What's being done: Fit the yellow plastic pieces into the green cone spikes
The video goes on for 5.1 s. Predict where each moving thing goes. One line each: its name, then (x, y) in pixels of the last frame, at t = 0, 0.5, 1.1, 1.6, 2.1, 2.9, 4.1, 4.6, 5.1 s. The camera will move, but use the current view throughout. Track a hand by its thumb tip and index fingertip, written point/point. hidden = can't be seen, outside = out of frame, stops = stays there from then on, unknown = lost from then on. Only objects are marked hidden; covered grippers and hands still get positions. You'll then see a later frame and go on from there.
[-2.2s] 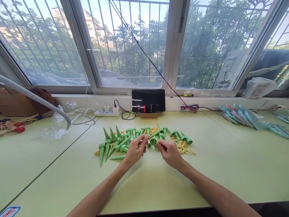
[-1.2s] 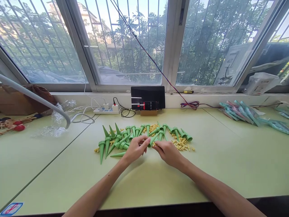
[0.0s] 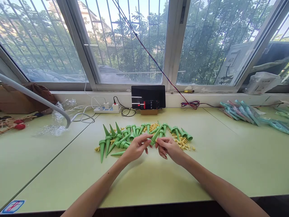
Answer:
green cone spike: (155, 137) (154, 136) (156, 139) (156, 139) (154, 137) (151, 145) (150, 149) stops
yellow plastic valve piece: (156, 142) (156, 144) (156, 147) (156, 147) hidden hidden (155, 151) stops
left hand: (152, 141)/(155, 138) (157, 146)/(157, 141) (158, 150)/(158, 152) (158, 151)/(157, 153) (156, 147)/(153, 148) (155, 149)/(156, 141) (148, 138)/(147, 143) (149, 138)/(149, 144) (150, 139)/(149, 145)
right hand: (157, 138)/(158, 148) (154, 143)/(157, 151) (155, 148)/(162, 152) (154, 148)/(162, 152) (155, 145)/(160, 150) (158, 139)/(159, 146) (153, 152)/(155, 157) (170, 131)/(168, 129) (177, 136)/(175, 137)

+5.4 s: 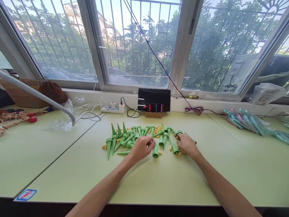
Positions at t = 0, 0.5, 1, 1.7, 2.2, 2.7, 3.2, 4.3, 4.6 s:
small yellow plastic plug: hidden hidden (159, 144) (159, 146) (159, 144) (163, 139) (159, 144) (163, 139) (163, 140)
left hand: (154, 141)/(153, 147) (154, 141)/(154, 146) (157, 143)/(157, 147) (158, 144)/(156, 150) (157, 142)/(155, 148) (157, 144)/(154, 150) (158, 145)/(156, 152) (159, 151)/(156, 151) (159, 152)/(158, 152)
right hand: (179, 140)/(178, 141) (175, 134)/(175, 137) (161, 143)/(161, 146) (159, 146)/(160, 148) (160, 145)/(160, 145) (164, 140)/(163, 143) (162, 142)/(160, 145) (163, 140)/(162, 143) (163, 140)/(162, 143)

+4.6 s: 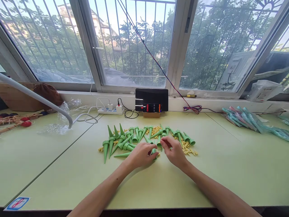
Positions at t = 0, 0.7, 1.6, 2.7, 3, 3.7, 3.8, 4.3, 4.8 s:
green cone spike: (154, 153) (154, 154) (152, 139) (153, 141) stops
yellow plastic valve piece: (158, 156) (159, 156) (156, 139) (157, 141) stops
left hand: (158, 153)/(157, 153) (159, 159)/(160, 152) (155, 144)/(156, 136) (156, 147)/(159, 139) stops

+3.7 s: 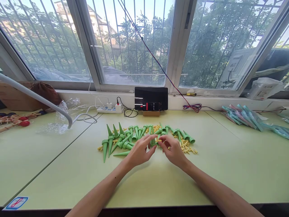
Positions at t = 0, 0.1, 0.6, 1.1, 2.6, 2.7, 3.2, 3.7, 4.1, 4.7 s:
right hand: (159, 141)/(159, 141) (159, 141)/(158, 142) (159, 141)/(159, 146) (158, 143)/(159, 147) (159, 142)/(158, 142) (159, 142)/(159, 143) (159, 142)/(163, 151) (158, 143)/(159, 146) (158, 142)/(162, 150) (158, 143)/(160, 148)

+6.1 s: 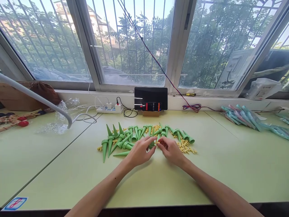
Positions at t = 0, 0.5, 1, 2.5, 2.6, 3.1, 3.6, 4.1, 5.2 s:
right hand: (158, 143)/(158, 146) (158, 142)/(162, 149) (157, 143)/(159, 148) (158, 142)/(162, 152) (157, 143)/(160, 151) (158, 145)/(160, 149) (158, 143)/(163, 150) (157, 144)/(156, 147) (158, 142)/(162, 151)

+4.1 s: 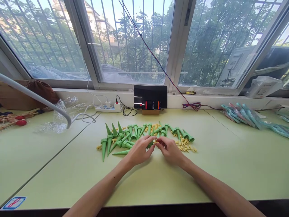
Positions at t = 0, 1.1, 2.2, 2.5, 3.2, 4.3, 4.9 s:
green cone spike: (150, 144) (151, 143) (151, 144) (151, 144) (151, 144) (154, 151) (131, 127)
yellow plastic valve piece: (154, 142) (155, 142) (155, 142) (155, 142) (155, 142) (159, 154) hidden
small yellow plastic plug: (157, 142) hidden hidden hidden hidden (161, 156) hidden
left hand: (154, 145)/(159, 139) (155, 145)/(158, 140) (156, 146)/(159, 140) (156, 145)/(159, 140) (155, 145)/(160, 139) (158, 149)/(158, 149) (135, 127)/(135, 129)
right hand: (156, 143)/(156, 146) (158, 141)/(161, 149) (157, 142)/(163, 150) (157, 140)/(162, 150) (157, 141)/(159, 148) (158, 142)/(160, 147) (160, 139)/(158, 145)

